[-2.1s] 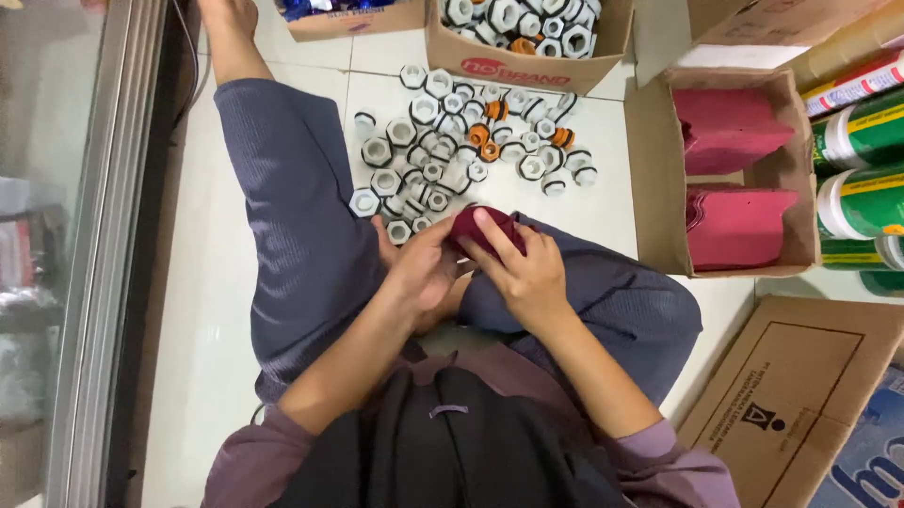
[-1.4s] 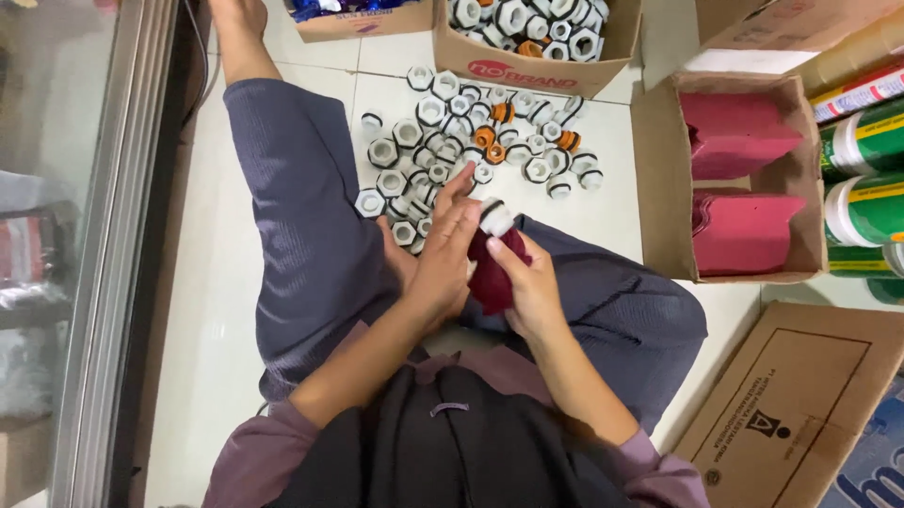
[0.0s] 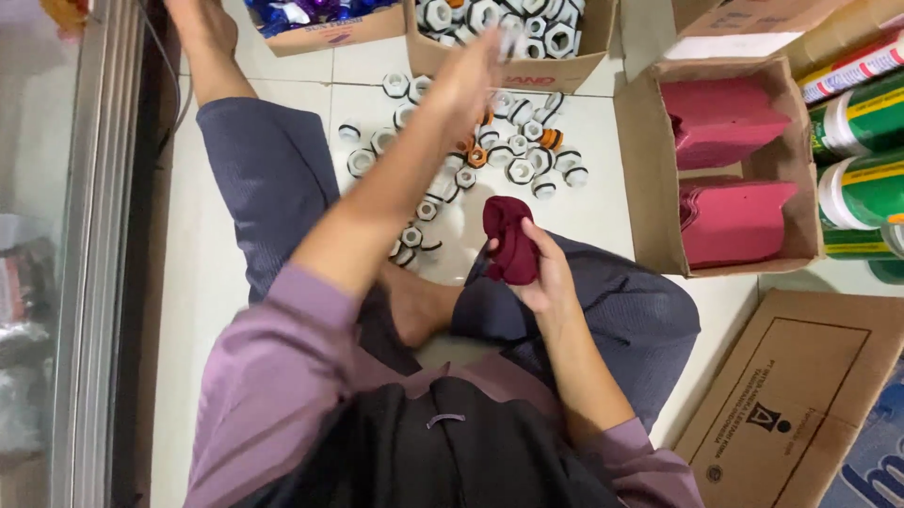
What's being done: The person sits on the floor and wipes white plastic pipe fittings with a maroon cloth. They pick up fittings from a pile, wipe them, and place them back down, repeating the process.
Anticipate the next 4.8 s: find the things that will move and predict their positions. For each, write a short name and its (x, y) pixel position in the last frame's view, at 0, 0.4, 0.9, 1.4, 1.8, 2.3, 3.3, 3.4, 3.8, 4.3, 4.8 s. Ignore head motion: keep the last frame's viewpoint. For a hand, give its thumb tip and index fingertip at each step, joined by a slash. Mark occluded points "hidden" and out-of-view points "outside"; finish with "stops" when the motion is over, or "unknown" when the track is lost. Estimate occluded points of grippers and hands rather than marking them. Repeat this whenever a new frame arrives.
maroon cloth: (510, 240) (552, 219) (502, 235) (493, 236) (500, 236) (479, 217) (474, 254) (472, 267) (474, 231) (494, 240) (487, 206)
white fitting with black gasket: (405, 117) (405, 117) (405, 117) (403, 114) (429, 167) (437, 191) (465, 220) (462, 225) (457, 207) (468, 220) (462, 232)
left hand: (496, 17)/(509, 29) (535, 194)/(515, 201) (488, 236)/(486, 228) (408, 133)/(407, 130) (413, 132)/(419, 152) (420, 167)/(448, 178) (449, 209)/(453, 231) (432, 195)/(447, 174) (434, 190)/(467, 196) (436, 191)/(452, 202) (456, 191)/(479, 216)
right hand: (523, 223)/(502, 214) (554, 207)/(557, 198) (502, 215)/(500, 215) (485, 225)/(490, 217) (500, 218)/(500, 218) (495, 242)/(476, 218) (492, 203)/(464, 219) (475, 228)/(461, 252) (467, 249)/(456, 239) (470, 240)/(484, 221) (472, 243)/(483, 212)

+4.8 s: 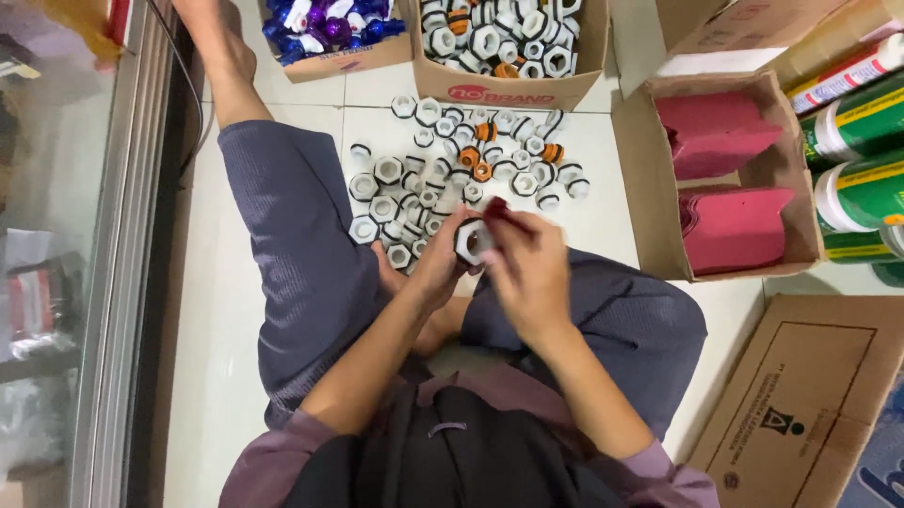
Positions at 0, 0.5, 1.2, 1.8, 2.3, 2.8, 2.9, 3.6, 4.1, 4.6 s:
maroon cloth: (497, 216) (494, 262) (516, 241) (510, 222) (489, 200) (483, 232) (484, 266) (501, 264) (491, 232) (505, 265)
white fitting with black gasket: (473, 241) (471, 196) hidden hidden hidden hidden hidden hidden hidden hidden
small white fitting with black gasket: (360, 151) (360, 151) (409, 173) (458, 195) (463, 210) (474, 239) (481, 240) (467, 229) (469, 240) (481, 84)
left hand: (466, 203)/(489, 227) (452, 172)/(466, 194) (378, 127)/(368, 129) (459, 183)/(468, 197) (457, 196)/(479, 205) (470, 216)/(481, 218) (477, 219)/(478, 232) (449, 202)/(476, 217) (461, 211)/(478, 226) (459, 65)/(484, 81)
right hand: (483, 251)/(493, 222) (499, 250)/(489, 238) (513, 239)/(505, 220) (521, 203)/(511, 198) (489, 224)/(479, 196) (497, 235)/(485, 221) (501, 239)/(481, 234) (490, 270)/(493, 265) (494, 250)/(493, 228) (498, 265)/(500, 245)

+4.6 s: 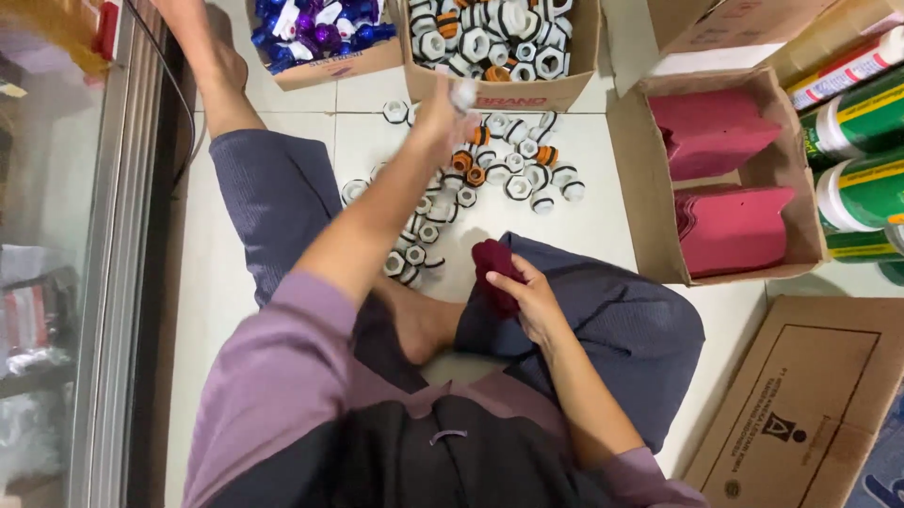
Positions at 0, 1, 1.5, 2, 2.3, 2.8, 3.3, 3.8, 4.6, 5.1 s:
maroon cloth: (496, 274) (499, 266) (463, 250) (467, 254) (456, 243) (462, 239) (483, 283) (474, 297) (476, 267) (475, 254)
white fitting with black gasket: (390, 178) (407, 182) (452, 236) (454, 236) (455, 247) (458, 270) (462, 243) (455, 262) (448, 239) (458, 243)
left hand: (443, 74)/(471, 89) (425, 188)/(403, 173) (443, 212)/(461, 237) (431, 219)/(445, 217) (455, 220)/(479, 222) (455, 224)/(475, 229) (478, 256)/(456, 215) (444, 233)/(474, 242) (434, 207)/(447, 215) (440, 214)/(459, 215)
right hand: (488, 275)/(491, 253) (499, 259)/(506, 240) (489, 274)/(463, 250) (477, 292)/(468, 261) (468, 272)/(446, 248) (471, 270)/(459, 240) (490, 256)/(476, 237) (455, 270)/(464, 269) (499, 292)/(475, 268) (473, 278)/(480, 243)

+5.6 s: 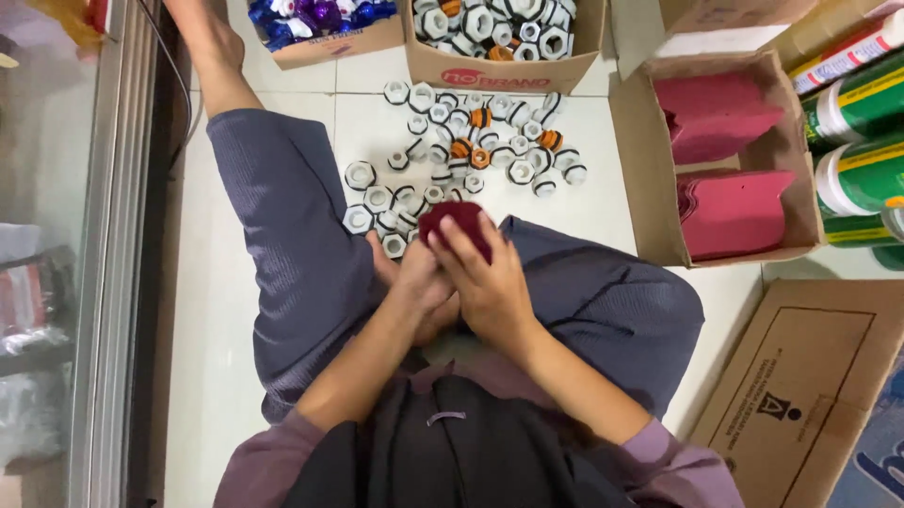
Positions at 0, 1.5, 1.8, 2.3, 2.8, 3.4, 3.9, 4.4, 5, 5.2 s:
maroon cloth: (452, 226) (512, 246) (525, 220) (517, 234) (471, 230) (489, 229) (481, 218) (515, 228) (520, 252) (546, 227)
white fitting with black gasket: (360, 175) (406, 173) (462, 208) (448, 208) (456, 213) (474, 246) (484, 237) (494, 227) (477, 237) (476, 229)
left hand: (443, 216)/(468, 216) (417, 179)/(398, 166) (451, 186)/(469, 202) (433, 178)/(448, 206) (456, 191)/(477, 208) (487, 214)/(507, 228) (466, 195)/(487, 208) (483, 206)/(491, 211) (468, 206)/(496, 213) (464, 204)/(483, 202)
right hand: (456, 263)/(431, 239) (506, 252)/(514, 229) (520, 234)/(547, 193) (522, 258)/(515, 226) (478, 270)/(462, 240) (508, 256)/(489, 226) (492, 262)/(469, 229) (486, 255)/(508, 214) (507, 239)/(524, 240) (542, 224)/(588, 191)

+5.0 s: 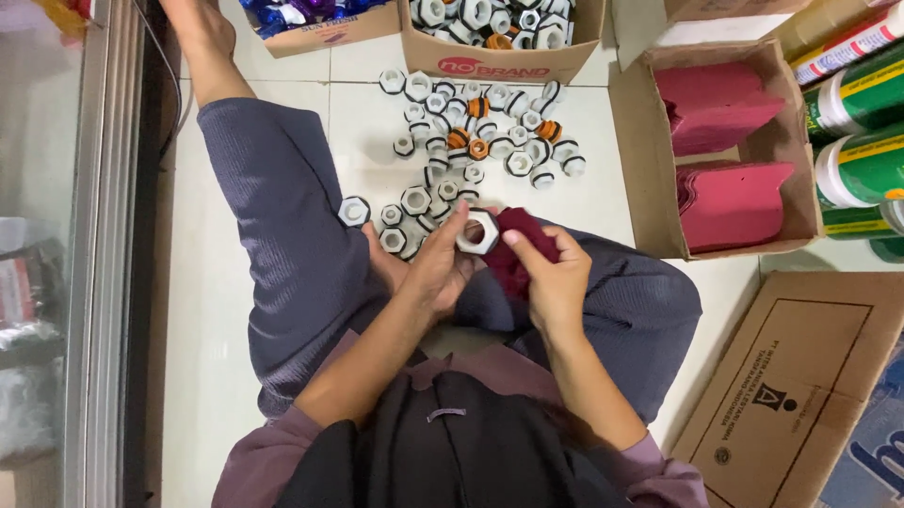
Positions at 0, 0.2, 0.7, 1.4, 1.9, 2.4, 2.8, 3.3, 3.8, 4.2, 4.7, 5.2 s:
maroon cloth: (520, 247) (547, 222) (502, 240) (523, 220) (506, 239) (476, 217) (505, 252) (522, 248) (527, 231) (470, 232) (477, 223) (494, 228)
white fitting with black gasket: (476, 231) (475, 224) (467, 216) (497, 227) (487, 221) (488, 124) (489, 59) hidden hidden hidden hidden hidden
white fitting with black gasket: (355, 210) (355, 210) (355, 210) (355, 210) (355, 210) (355, 210) (383, 209) (420, 207) (460, 205) (450, 206) (460, 221) (472, 238)
left hand: (468, 200)/(495, 207) (464, 198)/(482, 195) (447, 192)/(480, 188) (506, 246)/(492, 210) (467, 215)/(491, 182) (464, 216)/(486, 215) (467, 46)/(487, 56) (365, 228)/(353, 196) (457, 190)/(462, 198) (437, 186)/(456, 202) (464, 201)/(485, 208) (464, 199)/(483, 211)
right hand: (507, 234)/(524, 234) (542, 219)/(590, 186) (516, 262)/(492, 239) (529, 216)/(516, 204) (513, 222)/(501, 205) (482, 239)/(473, 205) (495, 257)/(506, 230) (512, 244)/(512, 228) (544, 211)/(532, 212) (485, 258)/(467, 227) (476, 249)/(463, 218) (502, 231)/(492, 213)

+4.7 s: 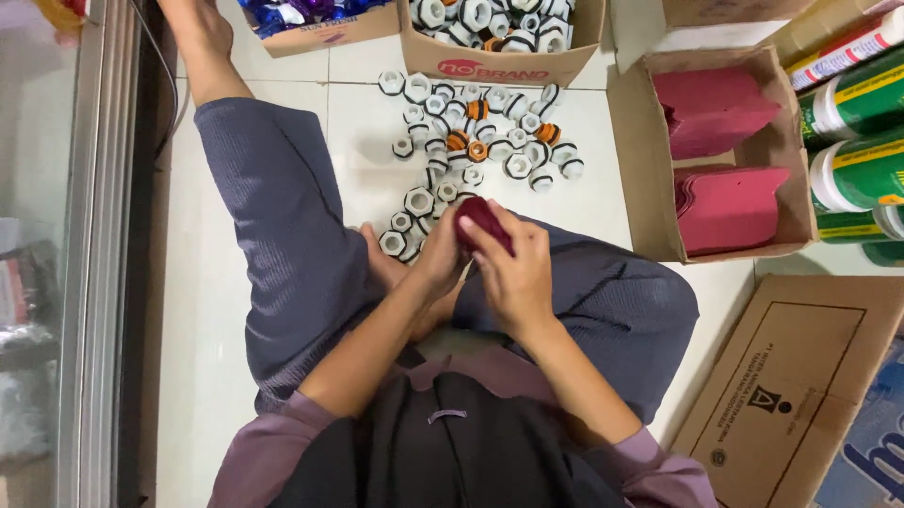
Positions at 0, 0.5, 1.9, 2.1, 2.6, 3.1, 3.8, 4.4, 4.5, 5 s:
maroon cloth: (480, 224) (497, 230) (504, 242) (499, 233) (494, 220) (519, 224) (514, 269) (489, 224) (494, 229) (500, 208)
white fitting with black gasket: (465, 223) (477, 240) (482, 235) (480, 242) (479, 230) (476, 219) (487, 210) (484, 251) (482, 248) (484, 224)
left hand: (465, 202)/(486, 209) (466, 200)/(485, 213) (453, 191)/(470, 184) (461, 197)/(507, 212) (470, 198)/(496, 203) (449, 191)/(474, 195) (459, 191)/(474, 183) (471, 218)/(486, 207) (467, 218)/(483, 205) (459, 205)/(490, 199)
right hand: (478, 251)/(466, 220) (505, 233)/(495, 215) (501, 235)/(500, 210) (481, 240)/(498, 210) (489, 247)/(504, 202) (525, 250)/(519, 219) (519, 267)/(508, 258) (506, 247)/(487, 213) (508, 240)/(497, 206) (504, 238)/(508, 200)

